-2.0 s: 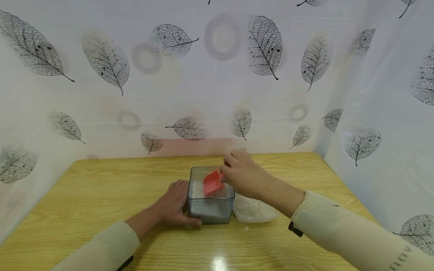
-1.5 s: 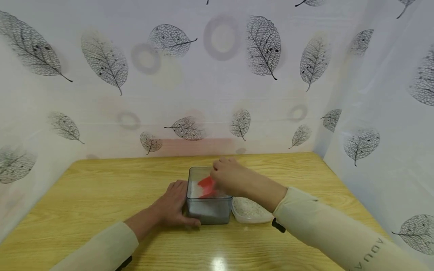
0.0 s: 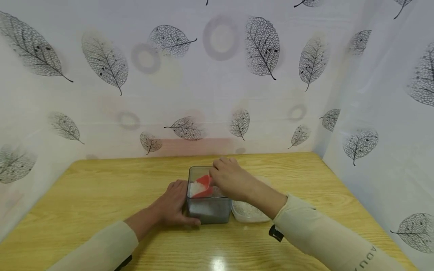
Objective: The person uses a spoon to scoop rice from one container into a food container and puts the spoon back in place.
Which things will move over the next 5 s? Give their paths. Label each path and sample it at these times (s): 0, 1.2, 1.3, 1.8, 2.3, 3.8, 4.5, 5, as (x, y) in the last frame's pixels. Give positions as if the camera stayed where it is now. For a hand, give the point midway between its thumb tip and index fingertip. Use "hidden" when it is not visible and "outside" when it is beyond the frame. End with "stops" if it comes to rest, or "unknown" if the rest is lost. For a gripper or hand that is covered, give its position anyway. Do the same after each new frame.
red plastic scoop: (203, 186) (208, 180) (207, 179) (215, 174) (223, 167) (268, 176) (274, 179) (274, 177)
right hand: (212, 183) (218, 178) (219, 177) (227, 174) (238, 168) (282, 179) (287, 179) (287, 178)

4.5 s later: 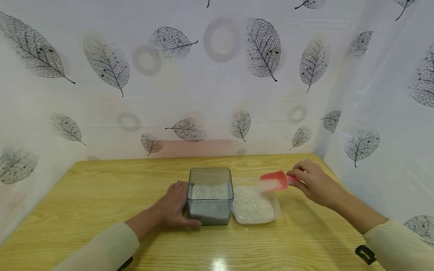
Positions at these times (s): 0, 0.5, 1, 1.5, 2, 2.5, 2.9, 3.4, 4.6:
red plastic scoop: (275, 181) (275, 178) (260, 168) (235, 173) (222, 184) (214, 192) (210, 196) (207, 197) (207, 190)
right hand: (288, 181) (288, 180) (275, 167) (249, 168) (230, 177) (219, 187) (217, 192) (214, 195) (217, 188)

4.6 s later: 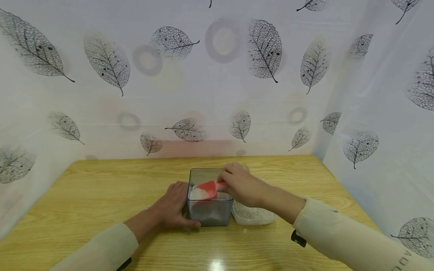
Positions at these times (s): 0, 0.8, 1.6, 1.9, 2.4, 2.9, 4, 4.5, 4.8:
red plastic scoop: (207, 190) (214, 180) (234, 172) (244, 171) (259, 177) (260, 195) (265, 181) (248, 166) (232, 172)
right hand: (217, 188) (228, 179) (252, 171) (262, 172) (274, 179) (272, 194) (279, 178) (262, 163) (242, 166)

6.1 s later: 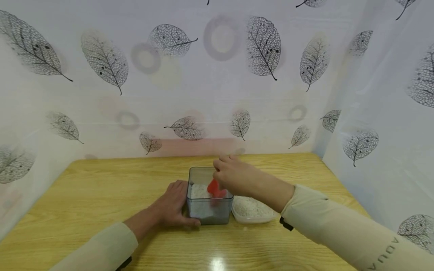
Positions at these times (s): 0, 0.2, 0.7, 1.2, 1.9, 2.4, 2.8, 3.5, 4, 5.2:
red plastic scoop: (216, 190) (215, 190) (215, 191) (210, 191) (205, 189) (206, 185) (209, 182) (217, 176) (230, 168) (264, 178)
right hand: (220, 186) (219, 186) (218, 188) (216, 189) (214, 184) (216, 180) (221, 178) (232, 173) (247, 168) (278, 177)

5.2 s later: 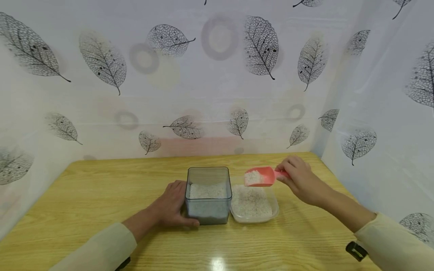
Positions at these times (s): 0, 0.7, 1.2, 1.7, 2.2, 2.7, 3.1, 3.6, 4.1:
red plastic scoop: (262, 177) (269, 182) (268, 178) (248, 164) (226, 174) (213, 189) (210, 193) (207, 194) (204, 194)
right hand: (276, 176) (282, 180) (279, 175) (262, 160) (236, 168) (218, 185) (215, 190) (213, 192) (210, 193)

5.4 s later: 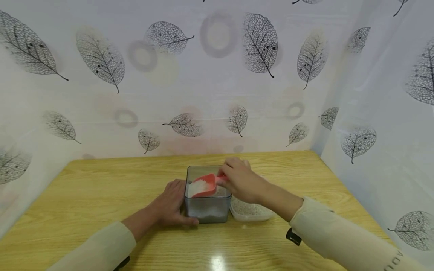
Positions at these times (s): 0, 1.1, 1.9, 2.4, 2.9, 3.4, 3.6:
red plastic scoop: (205, 186) (224, 168) (261, 175) (272, 188) (276, 191) (275, 182) (265, 169)
right hand: (216, 182) (241, 167) (277, 175) (285, 186) (288, 187) (289, 177) (281, 167)

